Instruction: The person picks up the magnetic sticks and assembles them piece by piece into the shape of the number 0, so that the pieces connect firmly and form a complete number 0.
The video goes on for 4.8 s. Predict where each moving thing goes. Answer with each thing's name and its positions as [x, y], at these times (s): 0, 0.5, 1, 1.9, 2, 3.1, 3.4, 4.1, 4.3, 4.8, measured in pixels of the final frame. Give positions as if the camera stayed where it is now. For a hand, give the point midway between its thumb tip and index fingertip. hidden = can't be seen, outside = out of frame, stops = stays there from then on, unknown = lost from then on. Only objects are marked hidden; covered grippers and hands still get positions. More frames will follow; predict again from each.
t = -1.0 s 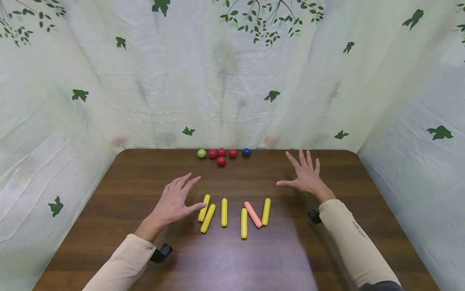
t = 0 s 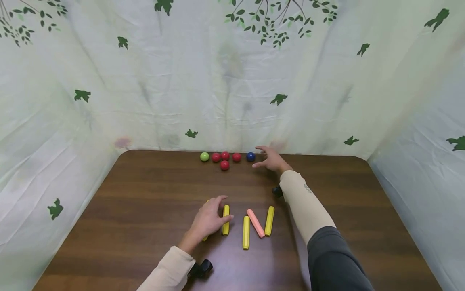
yellow magnetic stick: [226, 220] [226, 220] [225, 220] [226, 216] [226, 215] [221, 179] [223, 177] stops
left hand: [223, 208] [224, 211] [223, 212] [221, 215] [221, 213] [217, 179] [217, 178] [221, 176] stops

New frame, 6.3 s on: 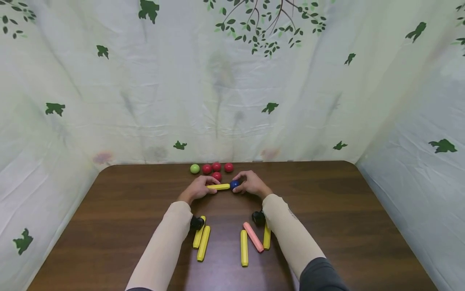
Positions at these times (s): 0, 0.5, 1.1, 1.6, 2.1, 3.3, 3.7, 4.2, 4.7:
green magnetic ball: [195, 169] [195, 169] [195, 169] [195, 169] [194, 169] [195, 187] [198, 188] stops
left hand: [212, 188] [211, 188] [200, 186] [184, 170] [191, 169] [190, 185] [193, 187] stops

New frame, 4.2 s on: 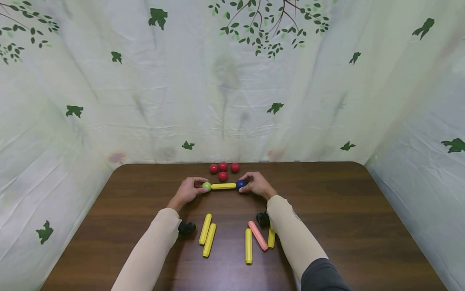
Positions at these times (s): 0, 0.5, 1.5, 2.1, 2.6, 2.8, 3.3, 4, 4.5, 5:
yellow magnetic stick: [205, 229] [205, 229] [205, 228] [204, 228] [202, 225] [202, 219] [204, 205] stops
left hand: [202, 185] [201, 185] [200, 220] [200, 222] [198, 221] [197, 214] [199, 200] [198, 199] stops

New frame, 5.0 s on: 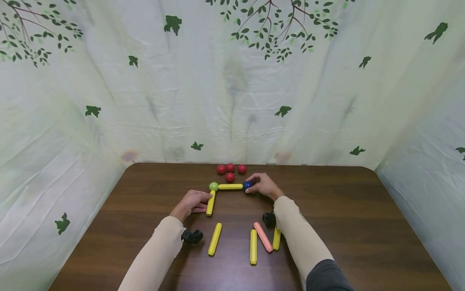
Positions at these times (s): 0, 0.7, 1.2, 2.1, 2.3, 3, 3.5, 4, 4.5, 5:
red magnetic ball: [242, 169] [242, 169] [242, 169] [241, 169] [241, 168] [239, 174] [219, 207] [209, 219] stops
right hand: [239, 187] [239, 186] [239, 186] [233, 169] [232, 171] [230, 176] [211, 207] [203, 219] stops

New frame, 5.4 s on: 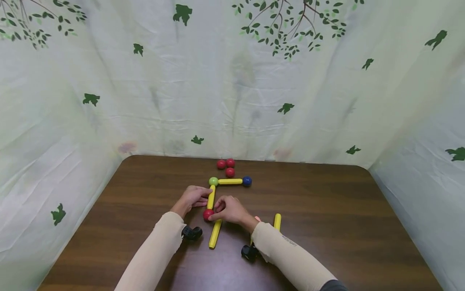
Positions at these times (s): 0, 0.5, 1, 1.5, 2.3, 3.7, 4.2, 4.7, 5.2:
right hand: [206, 213] [209, 223] [211, 225] [205, 228] [202, 226] [228, 178] [223, 172] [221, 173] [220, 176]

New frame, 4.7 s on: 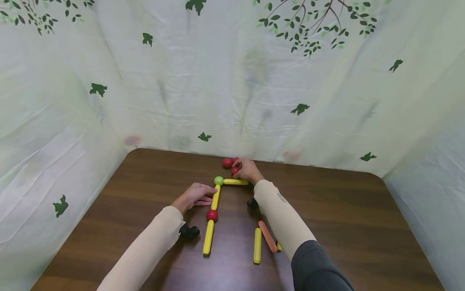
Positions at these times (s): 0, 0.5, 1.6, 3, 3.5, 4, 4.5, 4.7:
red magnetic ball: [235, 171] [236, 174] [219, 256] [209, 262] stops
right hand: [227, 172] [227, 175] [212, 257] [205, 257] [207, 255] [219, 245] [255, 229] [259, 229]

